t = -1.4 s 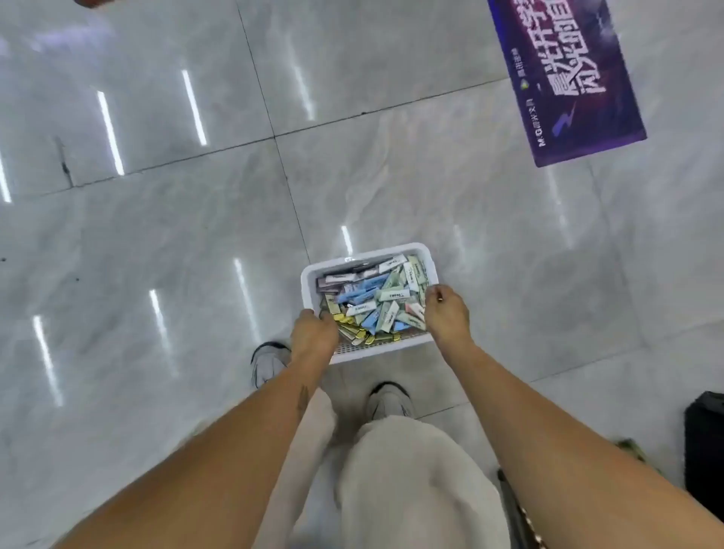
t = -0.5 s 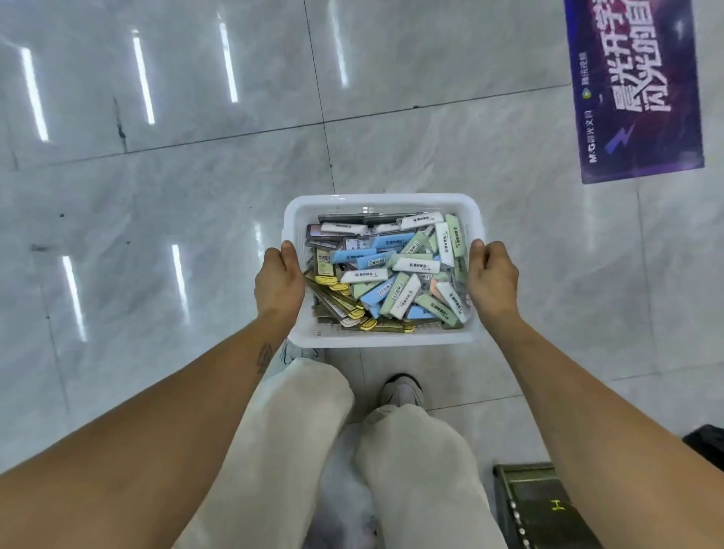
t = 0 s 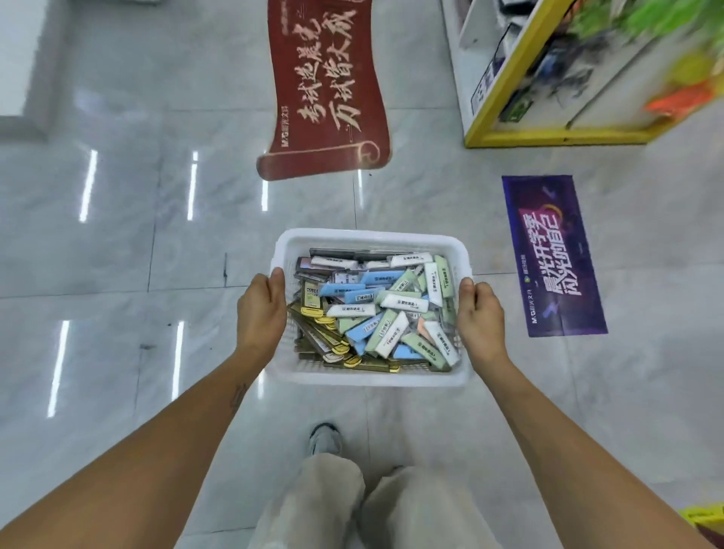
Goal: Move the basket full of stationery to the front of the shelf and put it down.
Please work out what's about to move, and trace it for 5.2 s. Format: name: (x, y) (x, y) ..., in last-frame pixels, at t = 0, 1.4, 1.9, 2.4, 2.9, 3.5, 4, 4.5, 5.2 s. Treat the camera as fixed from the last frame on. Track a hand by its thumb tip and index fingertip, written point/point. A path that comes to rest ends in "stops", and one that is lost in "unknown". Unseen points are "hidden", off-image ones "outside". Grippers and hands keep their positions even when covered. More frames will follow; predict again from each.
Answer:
white plastic basket of stationery: (371, 307) outside outside outside outside outside outside outside outside
left hand: (275, 268)/(278, 299) outside outside outside outside outside outside outside outside
right hand: (467, 280)/(464, 304) outside outside outside outside outside outside outside outside

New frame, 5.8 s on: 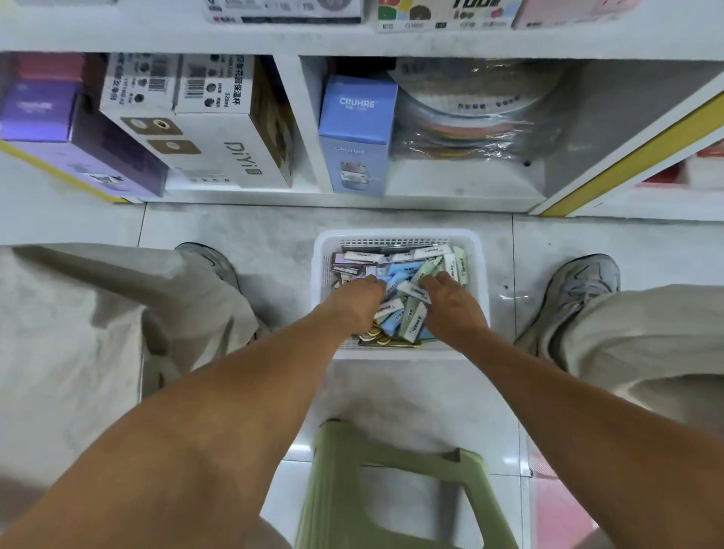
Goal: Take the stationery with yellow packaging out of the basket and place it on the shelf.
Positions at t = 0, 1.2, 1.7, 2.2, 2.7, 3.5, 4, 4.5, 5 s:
bunch of mostly yellow pencil lead cases: hidden (377, 312) (375, 304) (362, 284) (356, 268) outside outside outside outside
white-capped gray pencil lead case: hidden hidden hidden hidden (390, 247) outside outside outside outside
left hand: (360, 318)/(376, 293) (365, 328)/(370, 303) (361, 328)/(374, 292) (378, 309)/(371, 284) (390, 287)/(392, 267) outside outside outside outside
right hand: (432, 310)/(423, 283) (421, 300)/(416, 279) (429, 287)/(420, 266) (439, 285)/(426, 266) (397, 239)/(397, 240) outside outside outside outside

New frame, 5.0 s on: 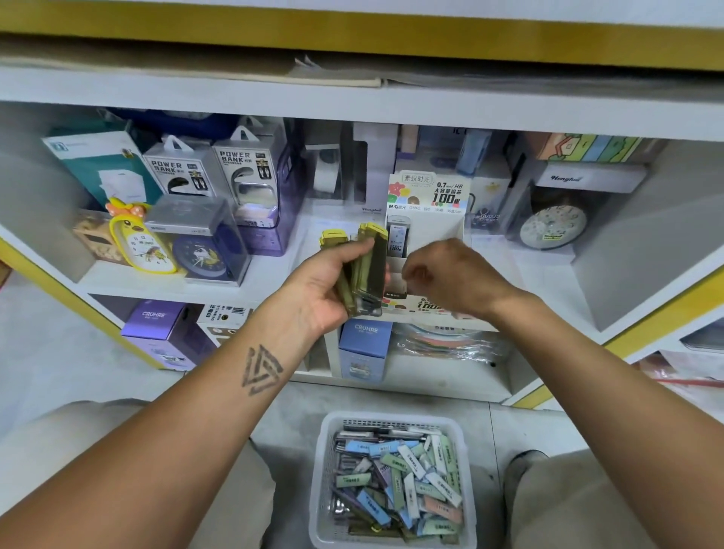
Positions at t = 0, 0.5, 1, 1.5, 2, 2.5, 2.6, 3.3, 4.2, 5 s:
bunch of mostly yellow pencil lead cases: (359, 268) (372, 267) (363, 259) (374, 263) (355, 257) (368, 266) (371, 266) (351, 268) (377, 275) (392, 278)
yellow pencil lead case: hidden (420, 258) (425, 232) (421, 228) (417, 223) (417, 223) (417, 223) hidden hidden hidden
yellow pencil lead case: hidden hidden hidden (406, 255) (440, 218) (420, 238) stops
white-capped gray pencil lead case: hidden hidden hidden hidden (375, 254) (386, 259) (391, 260) (414, 229) (398, 231) (398, 231)
left hand: (380, 246)/(384, 253) (400, 247)/(397, 252) (383, 247)/(385, 247) (413, 259)/(413, 255) (383, 245)/(376, 243) (395, 255)/(390, 252) (400, 258)/(396, 251) (369, 259)/(369, 256) (390, 268)/(392, 261) (417, 283)/(427, 271)
right hand: (414, 275)/(407, 279) (434, 223)/(425, 222) (440, 222)/(436, 209) (404, 216)/(410, 223) (463, 209)/(445, 186) (447, 223)/(430, 219) (433, 217)/(421, 212) (420, 233)/(424, 221) (476, 230)/(487, 227) (411, 224)/(427, 239)

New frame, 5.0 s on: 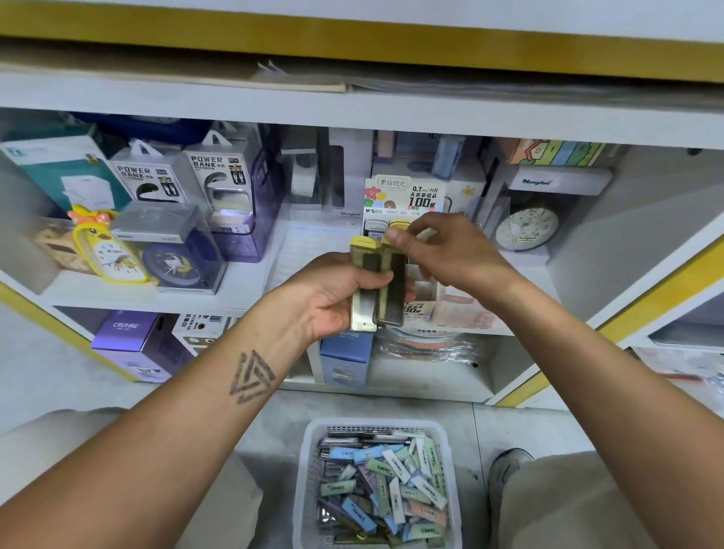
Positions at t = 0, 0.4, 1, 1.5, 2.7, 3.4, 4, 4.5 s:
bunch of mostly yellow pencil lead cases: (369, 283) (343, 276) (350, 283) (356, 282) hidden hidden hidden hidden
yellow pencil lead case: (394, 278) (418, 267) (410, 235) (404, 234) (398, 242) hidden hidden hidden
yellow pencil lead case: hidden hidden hidden (365, 285) (401, 245) stops
yellow pencil lead case: hidden hidden hidden (345, 270) (342, 281) (357, 284) (393, 260) (416, 241)
left hand: (393, 287)/(403, 275) (368, 269)/(368, 261) (350, 281)/(366, 272) (367, 281)/(380, 272) (346, 269)/(359, 268) (354, 276)/(371, 276) (366, 273)/(377, 261) (359, 304)/(378, 296)
right hand: (386, 229)/(403, 243) (414, 231)/(425, 227) (417, 218)/(416, 214) (412, 215)/(419, 203) (414, 236)/(419, 223) (407, 228)/(412, 227) (400, 229)/(404, 221) (423, 217)/(423, 205)

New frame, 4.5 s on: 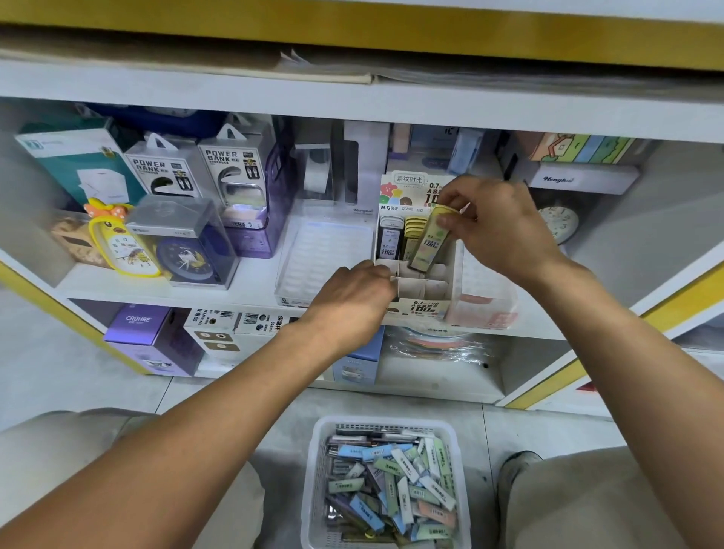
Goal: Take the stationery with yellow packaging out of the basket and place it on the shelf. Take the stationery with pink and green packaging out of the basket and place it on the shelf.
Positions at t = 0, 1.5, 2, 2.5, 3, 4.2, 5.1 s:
yellow pencil lead case: (432, 239) (414, 254) stops
left hand: (373, 302)/(393, 294) (366, 354)/(377, 350) (357, 477)/(361, 458) (372, 485)/(387, 432) (360, 505)/(379, 437) (377, 494)/(382, 439) (376, 474)/(383, 443)
right hand: (441, 214)/(441, 202) (413, 301)/(410, 314) (434, 473)/(427, 460) (421, 475)/(413, 436) (421, 484)/(417, 447) (415, 464)/(406, 447) (421, 460)/(415, 460)

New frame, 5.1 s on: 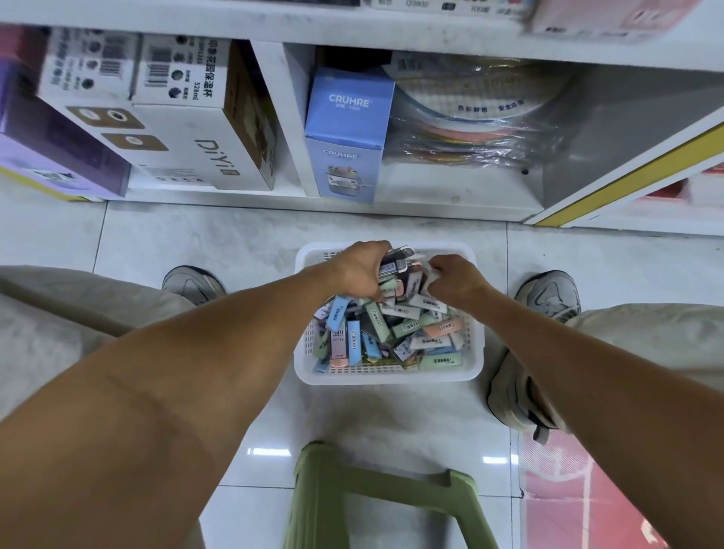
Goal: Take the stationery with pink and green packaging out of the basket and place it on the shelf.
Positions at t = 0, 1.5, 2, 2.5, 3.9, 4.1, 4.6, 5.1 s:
bunch of pink, green and gray lead cases: (396, 275) (421, 224) outside outside outside outside outside outside
small white translucent lead case: hidden (503, 178) outside outside hidden hidden hidden hidden
pink pencil lead case: hidden (437, 270) (403, 10) outside outside outside outside outside
left hand: (380, 301)/(388, 268) (438, 260)/(456, 222) outside outside outside outside outside outside
right hand: (435, 284)/(428, 284) (500, 179)/(494, 161) (600, 31)/outside outside outside outside outside unknown

